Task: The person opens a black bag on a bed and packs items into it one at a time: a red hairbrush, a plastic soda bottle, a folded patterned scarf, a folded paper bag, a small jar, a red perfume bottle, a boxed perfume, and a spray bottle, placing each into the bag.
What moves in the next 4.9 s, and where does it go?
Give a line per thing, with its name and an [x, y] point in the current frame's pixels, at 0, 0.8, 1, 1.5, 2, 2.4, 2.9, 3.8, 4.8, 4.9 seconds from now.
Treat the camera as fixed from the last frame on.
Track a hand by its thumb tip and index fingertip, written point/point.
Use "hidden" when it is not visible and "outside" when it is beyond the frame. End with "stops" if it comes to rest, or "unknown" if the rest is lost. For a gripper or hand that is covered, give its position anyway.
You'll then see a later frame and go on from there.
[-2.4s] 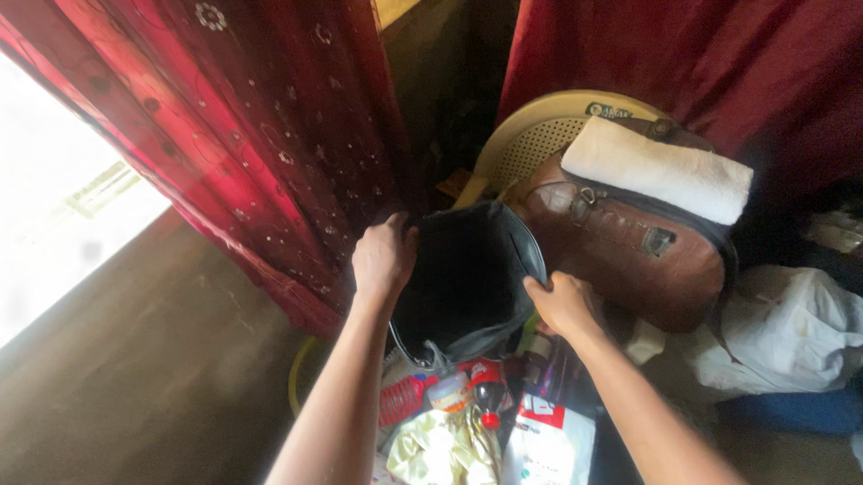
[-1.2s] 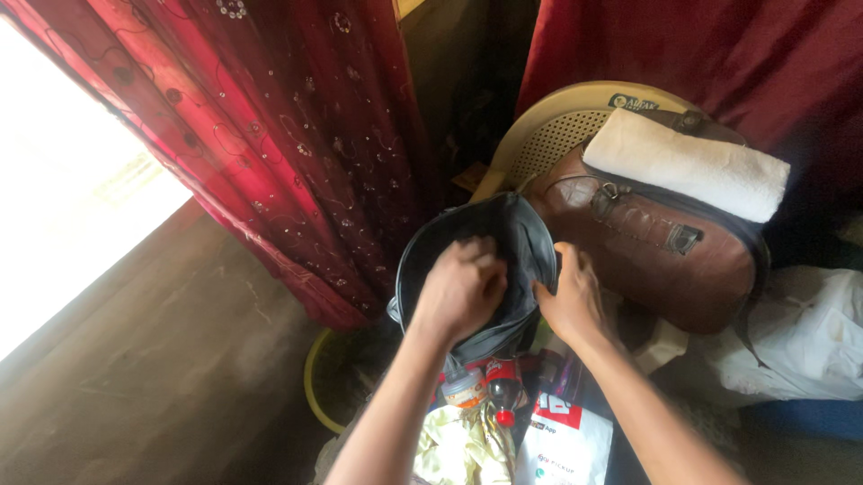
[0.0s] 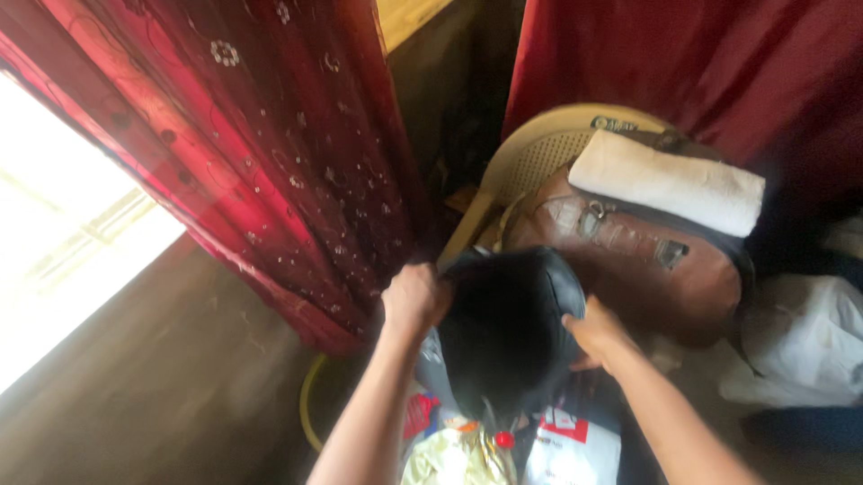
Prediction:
black handbag: [499, 334] [499, 318] [496, 309] [476, 313] [453, 294] [508, 313] [505, 326] [482, 317] [464, 282] [480, 301]
red hairbrush: [418, 415] [418, 415] [418, 415] [426, 422] [507, 352] [505, 308] [522, 321] [523, 273] [488, 243] [486, 249]
left hand: [445, 280]/[436, 276] [442, 259]/[429, 272] [382, 260]/[394, 288] [427, 416]/[422, 421] [459, 405]/[469, 403] [493, 262]/[497, 249] [482, 278]/[479, 263] [466, 251]/[468, 236] [430, 261]/[435, 259] [436, 264]/[441, 260]
right hand: [562, 314]/[580, 294] [575, 316]/[585, 303] [562, 306]/[584, 296] [532, 312]/[570, 281] [537, 317]/[548, 290] [558, 282]/[590, 260] [517, 296]/[514, 298] [525, 254]/[529, 249] [485, 243]/[490, 238] [514, 253]/[513, 244]

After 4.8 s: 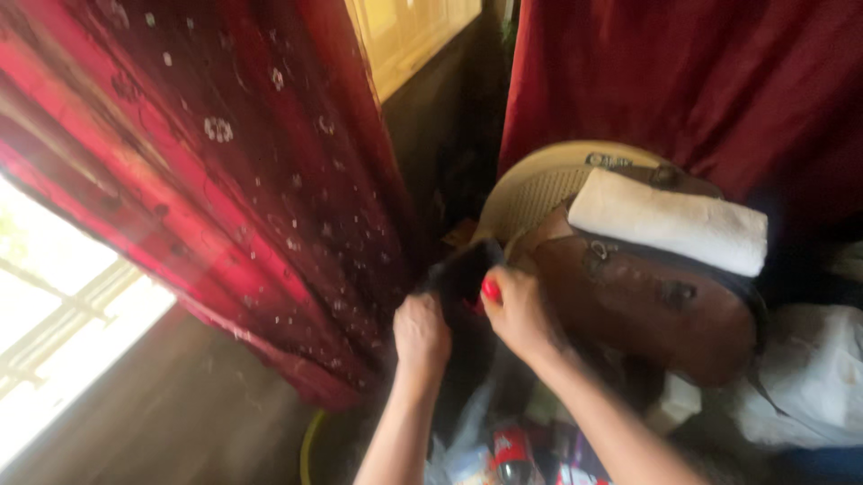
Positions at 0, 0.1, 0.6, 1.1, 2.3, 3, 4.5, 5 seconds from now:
black handbag: [465, 330] [482, 350] [475, 354] [495, 385] [491, 358] [474, 340] [510, 413] [515, 417]
red hairbrush: [488, 292] [486, 297] [478, 317] hidden hidden hidden hidden hidden
plastic soda bottle with red label: [511, 455] [511, 455] [511, 455] hidden hidden [548, 444] [531, 322] [524, 322]
left hand: [430, 309]/[435, 307] [436, 312]/[441, 308] [440, 316]/[449, 306] [504, 337]/[503, 335] [508, 389]/[519, 382] [537, 405]/[535, 374] [469, 350]/[482, 323] [542, 379]/[505, 322]
right hand: [485, 291]/[490, 285] [514, 298]/[513, 288] [504, 303]/[498, 302] [520, 320]/[512, 289] [541, 404]/[546, 410] [562, 434]/[573, 427] [581, 253]/[594, 298] [504, 333]/[555, 242]

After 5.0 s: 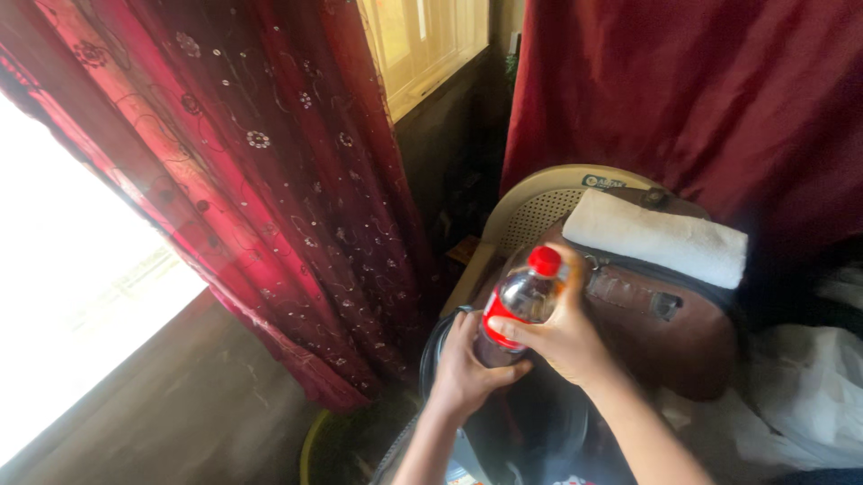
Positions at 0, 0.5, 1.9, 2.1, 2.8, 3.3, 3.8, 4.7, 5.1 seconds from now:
black handbag: [510, 404] [513, 402] [458, 347] [473, 350] [502, 344] [501, 356] [520, 354] [504, 340] [501, 333]
left hand: [534, 369]/[502, 318] [534, 359]/[494, 311] [422, 327]/[427, 327] [420, 322]/[429, 311] [448, 299]/[457, 296] [460, 315]/[459, 301] [473, 312]/[486, 294] [484, 345]/[481, 338] [499, 362]/[506, 355]
right hand: [498, 321]/[545, 243] [495, 299]/[509, 271] [483, 369]/[487, 349] [521, 334]/[524, 339] [574, 332]/[581, 335] [557, 343]/[575, 289] [579, 339]/[584, 295] [527, 381]/[525, 380] [568, 361]/[569, 358]

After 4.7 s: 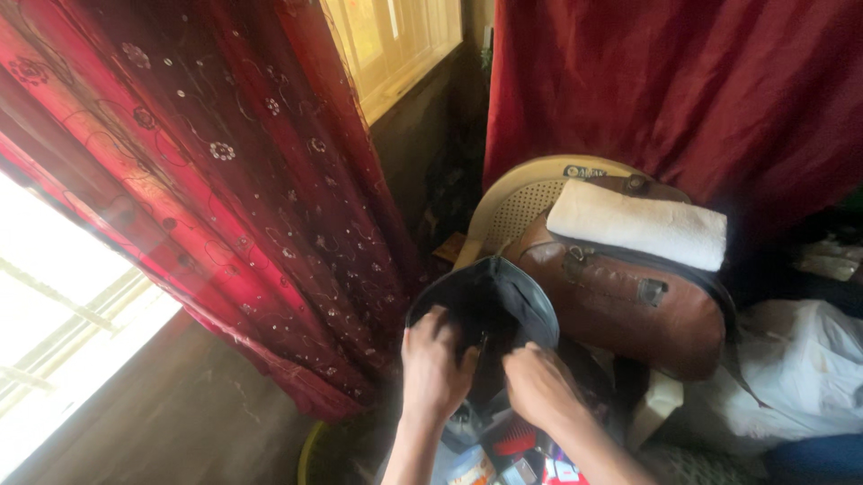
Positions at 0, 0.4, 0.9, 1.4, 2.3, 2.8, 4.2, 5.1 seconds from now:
black handbag: [483, 337] [479, 330] [503, 481] stops
cream and gold patterned scarf: hidden hidden hidden [534, 301] [505, 241] [547, 248] [557, 336] [537, 335]
left hand: [468, 342]/[465, 335] [484, 357]/[491, 350] [491, 397]/[503, 397] [457, 254]/[475, 241] [426, 178]/[413, 164] [374, 187]/[372, 185] [542, 222]/[534, 181] [544, 242]/[524, 207]
right hand: [514, 375]/[513, 374] [553, 353]/[554, 349] [520, 412]/[529, 422] [578, 176]/[569, 158] [714, 63]/[679, 58] outside/[789, 16] [547, 214]/[538, 201] [531, 222]/[522, 213]

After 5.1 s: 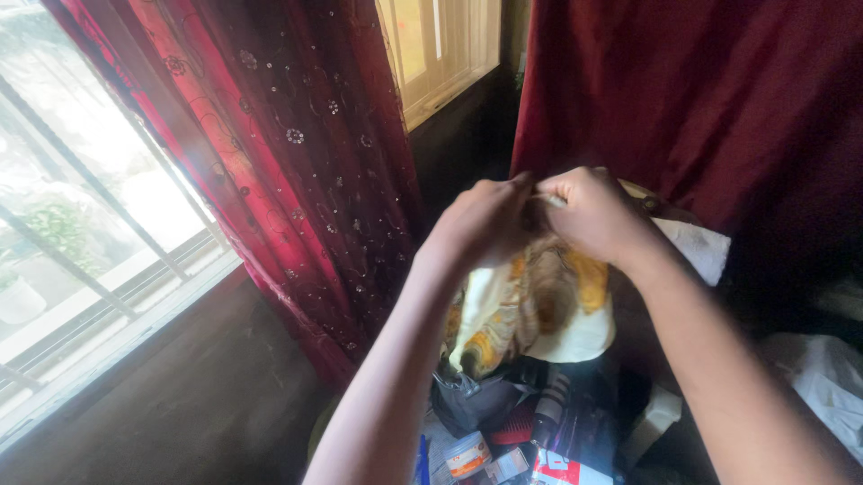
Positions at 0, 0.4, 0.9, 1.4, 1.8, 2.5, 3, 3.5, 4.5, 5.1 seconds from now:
cream and gold patterned scarf: [529, 299] [499, 266] [502, 278] [562, 238] [535, 198] [516, 342] [513, 330] [518, 260] [529, 217] [548, 265]
left hand: [539, 222]/[527, 195] [477, 217]/[446, 174] [526, 184]/[540, 163] [504, 257]/[493, 256] [382, 135]/[396, 142] [428, 268]/[430, 245] [437, 293]/[429, 270] [396, 208]/[385, 176] [370, 150]/[362, 95] [405, 203]/[383, 144]
right hand: [531, 206]/[526, 201] [612, 187]/[600, 184] [547, 200]/[544, 186] [713, 74]/[709, 50] [813, 39]/[793, 25] [610, 266]/[594, 270] [591, 290]/[579, 279] [629, 203]/[613, 196] [666, 80]/[670, 77] [651, 156]/[665, 114]

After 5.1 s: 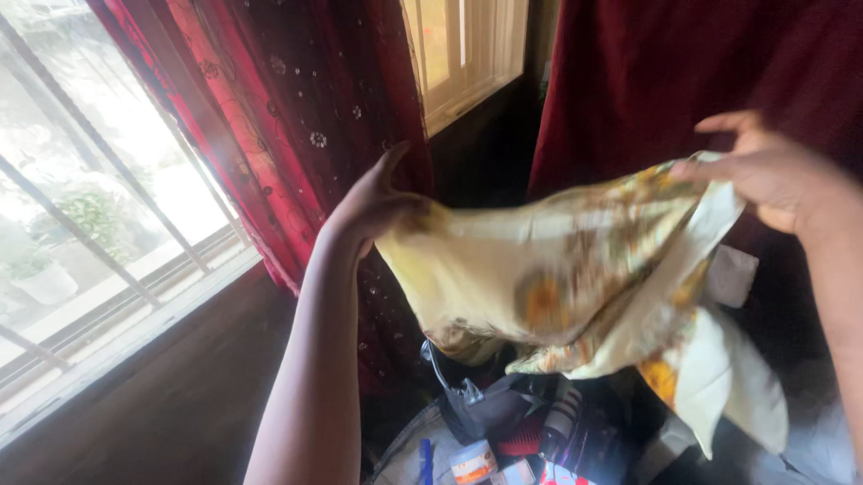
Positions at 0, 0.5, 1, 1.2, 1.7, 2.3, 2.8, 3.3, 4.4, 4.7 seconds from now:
black handbag: [483, 397] [483, 397] [483, 397] [483, 397] [483, 397] [483, 397] [483, 397] [483, 397] [483, 397] [438, 306]
cream and gold patterned scarf: [566, 276] [552, 228] [564, 206] [568, 249] [587, 257] [545, 221] [526, 323] [556, 225] [497, 286] [512, 296]
left hand: [421, 207]/[402, 147] [395, 156]/[394, 134] [387, 104]/[400, 114] [492, 87]/[512, 96] [529, 205]/[522, 148] [552, 78]/[557, 47] [544, 228]/[552, 218] [507, 208]/[507, 237] [474, 241]/[496, 250] [464, 289]/[466, 279]
right hand: [679, 169]/[695, 126] [726, 147]/[722, 117] [743, 77]/[726, 86] [660, 47]/[631, 63] [649, 131]/[633, 79] [580, 104]/[571, 86] [581, 176]/[543, 180] [588, 173]/[566, 175] [497, 265]/[508, 258] [499, 285]/[501, 277]

